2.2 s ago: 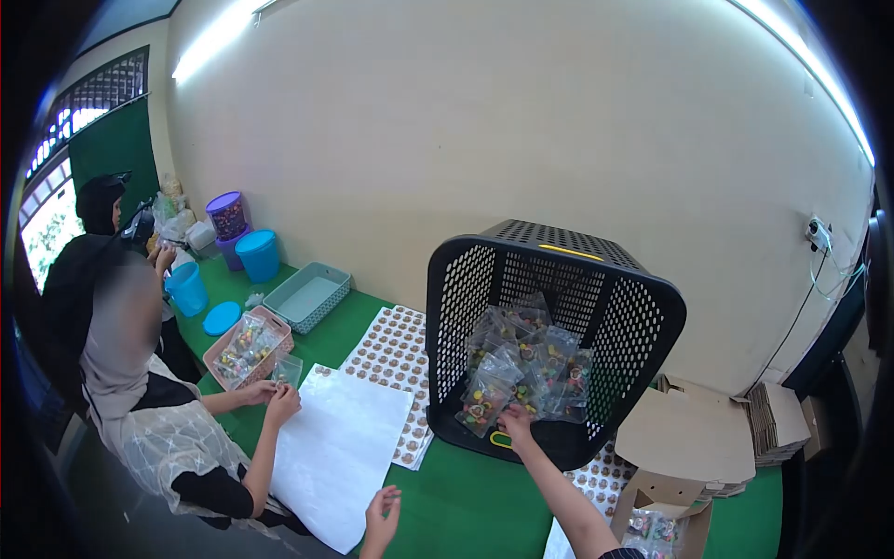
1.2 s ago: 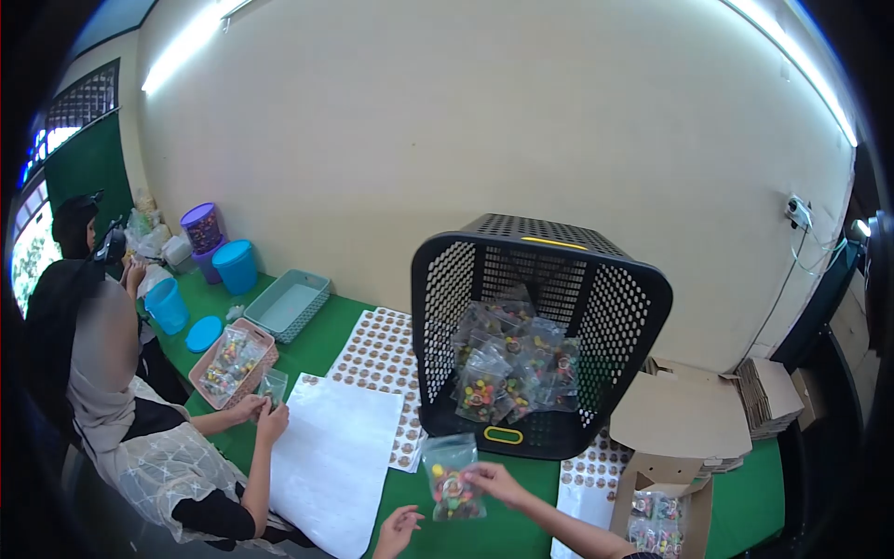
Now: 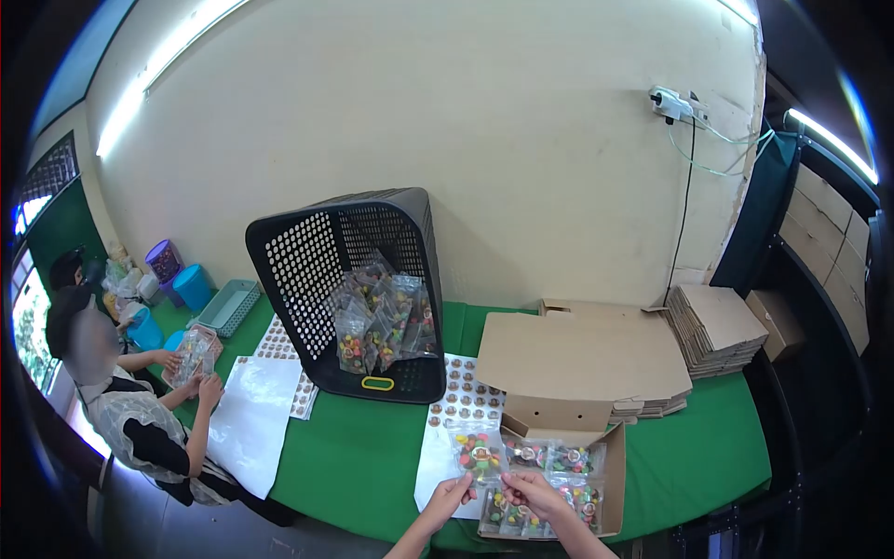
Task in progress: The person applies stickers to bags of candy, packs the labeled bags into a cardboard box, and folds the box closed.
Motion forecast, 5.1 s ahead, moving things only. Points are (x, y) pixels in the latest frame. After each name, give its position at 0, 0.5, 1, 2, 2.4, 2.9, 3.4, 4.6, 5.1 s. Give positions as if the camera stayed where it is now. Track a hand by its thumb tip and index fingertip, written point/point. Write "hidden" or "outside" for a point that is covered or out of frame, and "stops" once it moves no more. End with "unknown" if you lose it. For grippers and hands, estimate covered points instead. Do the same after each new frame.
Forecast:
clear zip bag of colorful candy: (478, 454) (521, 456) (510, 458) (521, 442) (523, 437) (526, 436) (526, 427) (525, 423) (522, 432)
left hand: (469, 475)/(476, 496) (511, 484)/(512, 503) (492, 472)/(498, 477) (517, 455)/(517, 457) (513, 451)/(513, 453) (526, 458)/(520, 444) (522, 436)/(523, 435) (520, 440)/(516, 445) (522, 440)/(520, 438)
right hand: (508, 475)/(503, 488) (543, 465)/(534, 468) (519, 466)/(511, 473) (527, 456)/(528, 458) (531, 451)/(534, 458) (534, 440)/(535, 449) (533, 434)/(531, 435) (532, 430)/(530, 434) (528, 435)/(533, 450)

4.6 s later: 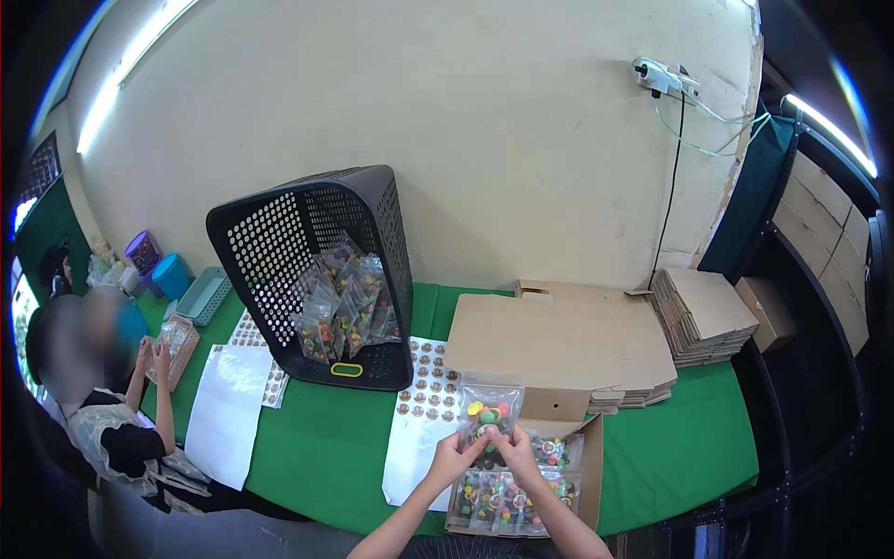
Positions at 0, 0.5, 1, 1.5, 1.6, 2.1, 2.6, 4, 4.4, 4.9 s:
clear zip bag of colorful candy: (489, 421) (485, 431) (479, 427) (490, 449) (491, 451) (481, 461) (480, 453) (478, 447) (506, 449) (495, 446)
left hand: (483, 438)/(480, 443) (484, 439)/(483, 436) (475, 431)/(477, 425) (487, 460)/(484, 445) (490, 460)/(488, 446) (476, 430)/(478, 429) (451, 427)/(460, 425) (449, 431)/(460, 432) (485, 495)/(488, 458) (468, 455)/(470, 460)
right hand: (494, 430)/(493, 434) (490, 435)/(497, 450) (490, 431)/(489, 441) (509, 423)/(506, 419) (509, 420)/(505, 420) (492, 430)/(489, 431) (503, 423)/(495, 426) (503, 430)/(499, 429) (545, 425)/(539, 422) (529, 452)/(523, 447)

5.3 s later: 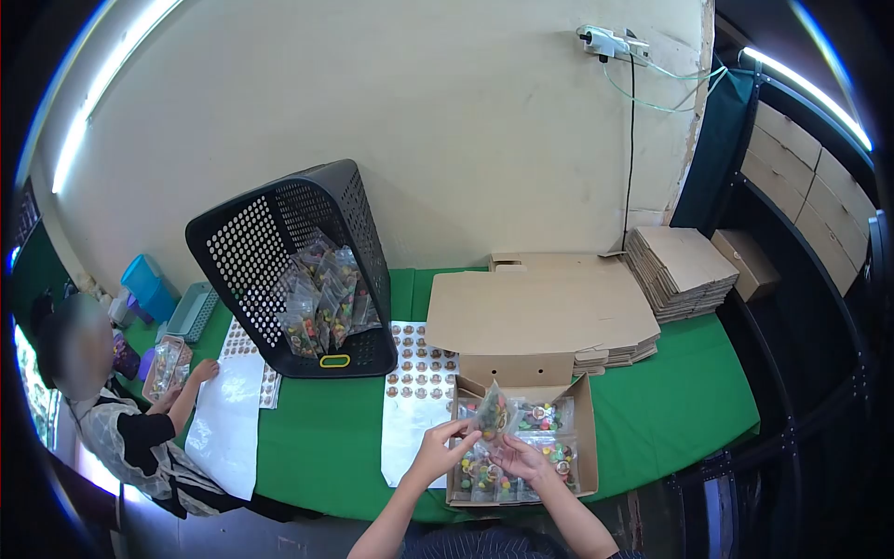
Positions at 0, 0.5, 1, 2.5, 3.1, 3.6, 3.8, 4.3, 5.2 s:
clear zip bag of colorful candy: (300, 328) (300, 328) (300, 328) (300, 328) (302, 325) (284, 375) (300, 395) (398, 416) (482, 417)
left hand: (478, 434)/(476, 425) (463, 449)/(445, 428) (474, 460)/(447, 436) (255, 432)/(250, 427) (249, 438)/(252, 436) (258, 419)/(270, 419) (277, 410)/(290, 411) (377, 422)/(391, 422) (469, 418)/(486, 428)
right hand: (506, 437)/(491, 431) (525, 411)/(523, 404) (500, 415)/(522, 395) (293, 344)/(295, 335) (305, 337)/(308, 330) (291, 363)/(290, 364) (308, 381)/(307, 383) (399, 417)/(401, 423) (486, 412)/(493, 430)

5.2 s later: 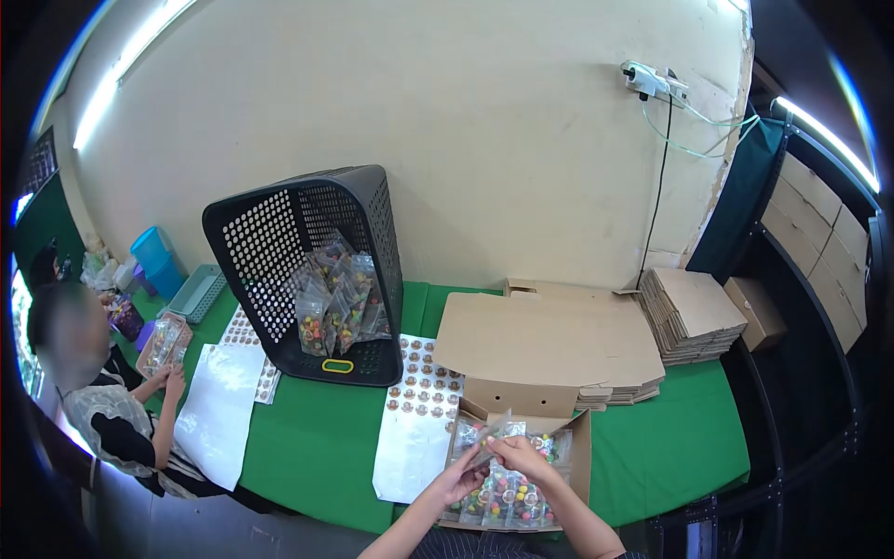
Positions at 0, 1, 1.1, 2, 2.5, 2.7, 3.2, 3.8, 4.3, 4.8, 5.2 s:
clear zip bag of colorful candy: (485, 444) (488, 443) (491, 432) (490, 425) (478, 433) (483, 437) (478, 434) (478, 437) (483, 442) (473, 439) (482, 429)
left hand: (472, 444)/(486, 455) (476, 445)/(481, 461) (480, 445)/(483, 462) (473, 443)/(476, 456) (470, 441)/(477, 443) (476, 447)/(479, 450) (456, 438)/(473, 441) (469, 441)/(493, 452) (453, 437)/(479, 439) (475, 438)/(480, 436) (471, 439)/(482, 440)
right hand: (490, 440)/(495, 459) (495, 445)/(495, 455) (501, 440)/(499, 451) (491, 456)/(487, 463) (488, 460)/(483, 461) (492, 444)/(486, 449) (490, 439)/(484, 445) (490, 431)/(493, 450) (497, 434)/(500, 443) (487, 440)/(487, 445) (491, 436)/(489, 434)

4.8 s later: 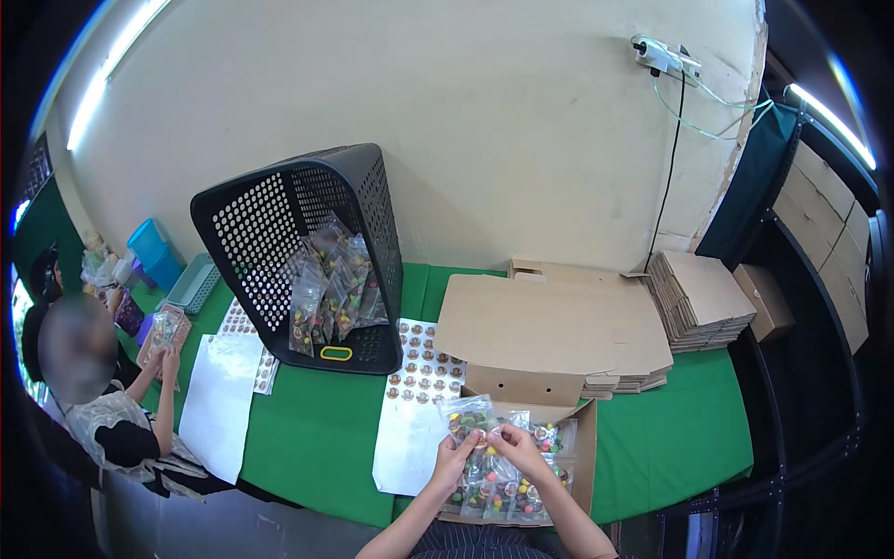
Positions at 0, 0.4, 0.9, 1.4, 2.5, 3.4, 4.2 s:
clear zip bag of colorful candy: (474, 436) (483, 425) (483, 431) (480, 425) (483, 427) (496, 426) (487, 455)

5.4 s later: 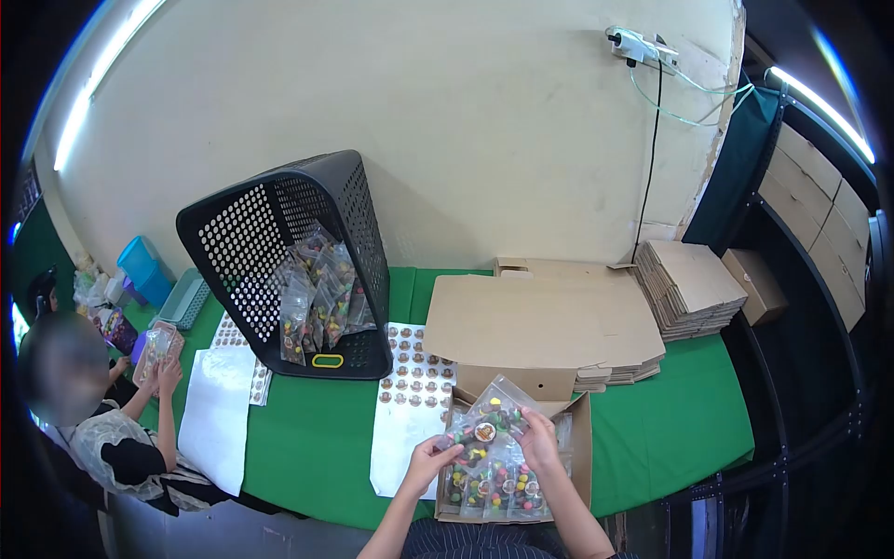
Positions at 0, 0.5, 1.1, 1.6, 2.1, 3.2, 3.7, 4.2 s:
clear zip bag of colorful candy: (486, 425) (493, 441) (482, 471) (460, 465) (399, 440) (538, 449) (540, 427) (542, 423)
left hand: (459, 447)/(458, 440) (461, 433)/(456, 423) (479, 435)/(482, 425) (458, 441)/(456, 437) (386, 412)/(381, 415) (518, 462)/(519, 445) (525, 425)/(524, 424) (520, 427)/(510, 409)
right hand: (528, 412)/(522, 410) (531, 436)/(528, 432) (501, 443)/(494, 444) (465, 449)/(472, 445) (403, 442)/(410, 437) (585, 442)/(575, 446) (563, 422)/(567, 418) (538, 435)/(551, 419)

